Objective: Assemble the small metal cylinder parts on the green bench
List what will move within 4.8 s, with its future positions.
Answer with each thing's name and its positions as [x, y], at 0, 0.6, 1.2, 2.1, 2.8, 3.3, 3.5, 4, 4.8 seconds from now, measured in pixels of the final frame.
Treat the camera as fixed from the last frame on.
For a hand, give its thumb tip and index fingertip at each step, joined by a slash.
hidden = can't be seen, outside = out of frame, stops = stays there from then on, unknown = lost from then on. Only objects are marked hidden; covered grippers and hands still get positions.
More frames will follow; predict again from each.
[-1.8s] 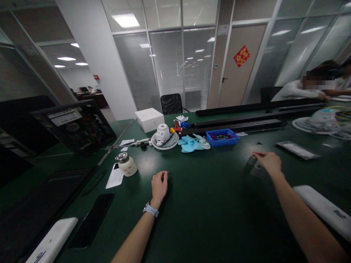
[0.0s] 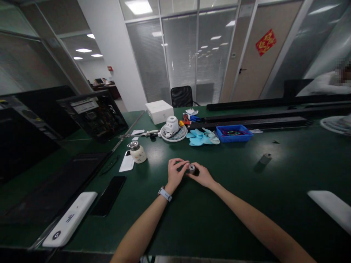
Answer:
thick grey metal cylinder: [191, 169] [206, 166] [264, 166] stops
slim grey metal cylinder: [265, 159] [265, 159] [265, 159] [265, 159] [265, 159] [237, 154] [229, 153] [189, 171] [189, 171]
tiny metal insert: hidden [181, 169] [181, 169] [237, 153] [271, 156] hidden hidden hidden hidden
left hand: [186, 164]/[187, 161] [177, 166]/[178, 163] [172, 163]/[173, 161] [170, 162]/[167, 160] [171, 162]/[168, 161] [173, 163]/[170, 160] [179, 165]/[177, 160] [190, 171]/[190, 167] [178, 168]/[178, 166]
right hand: [187, 174]/[188, 167] [201, 167]/[202, 161] [255, 162]/[281, 155] [239, 156]/[237, 153] [271, 157]/[277, 154] unknown

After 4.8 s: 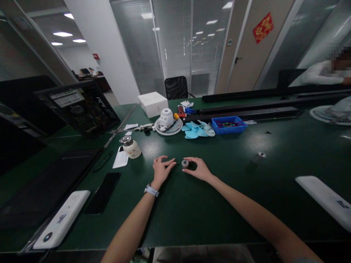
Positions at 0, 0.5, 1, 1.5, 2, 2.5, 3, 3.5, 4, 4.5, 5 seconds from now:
thick grey metal cylinder: [259, 158] [259, 158] [259, 158] [259, 158] [259, 158] [259, 158] [259, 158] [216, 159] [185, 165] [186, 165] [224, 155]
slim grey metal cylinder: [185, 164] [239, 142] [250, 147] stops
tiny metal insert: hidden [176, 166] [176, 166] [175, 165] [225, 140] [253, 142] hidden hidden hidden hidden hidden
left hand: [174, 162]/[174, 160] [166, 157]/[170, 162] [167, 157]/[170, 163] [167, 157]/[170, 163] [167, 157]/[170, 162] [167, 156]/[170, 163] [168, 157]/[171, 163] [177, 161]/[177, 160] [185, 164]/[186, 160] [174, 164]/[175, 161] [170, 158]/[171, 160]
right hand: [183, 170]/[183, 161] [233, 144]/[239, 141] [246, 145]/[252, 141] [176, 168]/[175, 163] [225, 142]/[225, 141] [253, 142]/[255, 143] [254, 151]/[258, 146] [214, 163]/[213, 152] [184, 171]/[183, 160] [183, 171]/[183, 162] [220, 160]/[222, 153]

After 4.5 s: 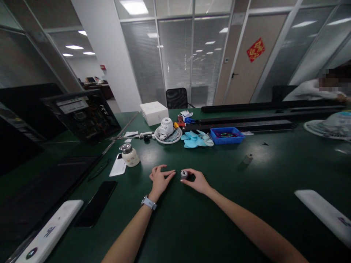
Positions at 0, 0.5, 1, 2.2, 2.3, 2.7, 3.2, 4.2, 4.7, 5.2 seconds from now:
thick grey metal cylinder: [184, 175] [222, 166] [261, 169] stops
slim grey metal cylinder: [248, 159] [248, 159] [248, 159] [248, 159] [248, 159] [248, 159] [247, 158] [188, 176] [187, 177] [193, 171]
tiny metal insert: hidden [174, 174] [174, 174] [215, 159] [250, 155] [261, 165] hidden hidden hidden hidden
left hand: [173, 173]/[173, 171] [169, 168]/[170, 169] [168, 167]/[169, 169] [169, 167]/[170, 170] [169, 167]/[170, 170] [170, 167]/[170, 171] [169, 167]/[170, 171] [187, 174]/[187, 172] [176, 176]/[176, 173] [158, 164]/[162, 167]
right hand: [182, 181]/[182, 171] [219, 171]/[221, 164] [255, 169]/[266, 163] [219, 163]/[216, 160] [247, 159]/[244, 157] [263, 166]/[260, 166] [245, 156]/[252, 154] [184, 185]/[185, 170] [185, 183]/[185, 173] [192, 175]/[193, 168]

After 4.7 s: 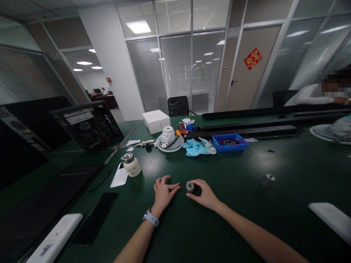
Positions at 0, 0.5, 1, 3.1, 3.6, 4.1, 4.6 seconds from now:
slim grey metal cylinder: [190, 188] [196, 181] [261, 168] [257, 169] stops
tiny metal insert: hidden [178, 186] [178, 186] hidden hidden [259, 162] hidden
left hand: [179, 186]/[178, 183] [160, 174]/[164, 177] [162, 175]/[165, 177] stops
right hand: [188, 195]/[188, 183] [195, 185]/[196, 178] [255, 167]/[261, 167] unknown

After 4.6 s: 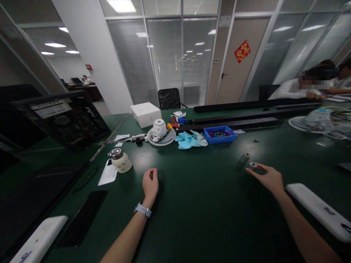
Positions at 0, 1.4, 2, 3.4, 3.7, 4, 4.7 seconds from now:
thick grey metal cylinder: [252, 167] [184, 181] [219, 167] hidden [251, 168] stops
slim grey metal cylinder: [244, 159] [244, 159] [244, 159] [244, 159] [244, 159] [244, 159] [218, 166]
tiny metal insert: hidden hidden [170, 182] [234, 157] [251, 161] [251, 161] hidden
left hand: [156, 169]/[157, 171] [170, 183]/[170, 180] [158, 171]/[161, 172] stops
right hand: [248, 169]/[253, 167] [183, 191]/[183, 174] [217, 169]/[219, 163] [237, 160]/[234, 158] [254, 162]/[252, 162] [252, 163]/[253, 163] unknown

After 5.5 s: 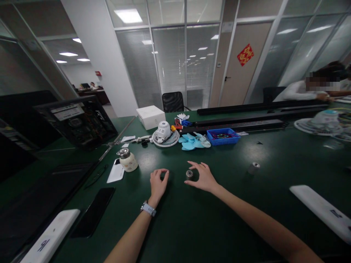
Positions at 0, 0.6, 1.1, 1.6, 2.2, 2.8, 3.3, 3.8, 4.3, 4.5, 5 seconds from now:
slim grey metal cylinder: [189, 175] [190, 176] [189, 176] [214, 157] [246, 160] stops
tiny metal insert: hidden hidden hidden [177, 179] [177, 179] [177, 179] [249, 153] [248, 154] [248, 156] hidden hidden
left hand: [169, 172]/[169, 172] [186, 170]/[186, 169] [174, 175]/[173, 170] [165, 171]/[166, 171] stops
right hand: [188, 182]/[188, 164] [191, 183]/[192, 170] [190, 184]/[191, 171] [211, 160]/[214, 156] [241, 156]/[251, 151] [178, 178]/[178, 177] [249, 153]/[250, 152] [249, 154]/[250, 154] [248, 156]/[252, 157] [249, 155]/[254, 156] [247, 166]/[253, 161]

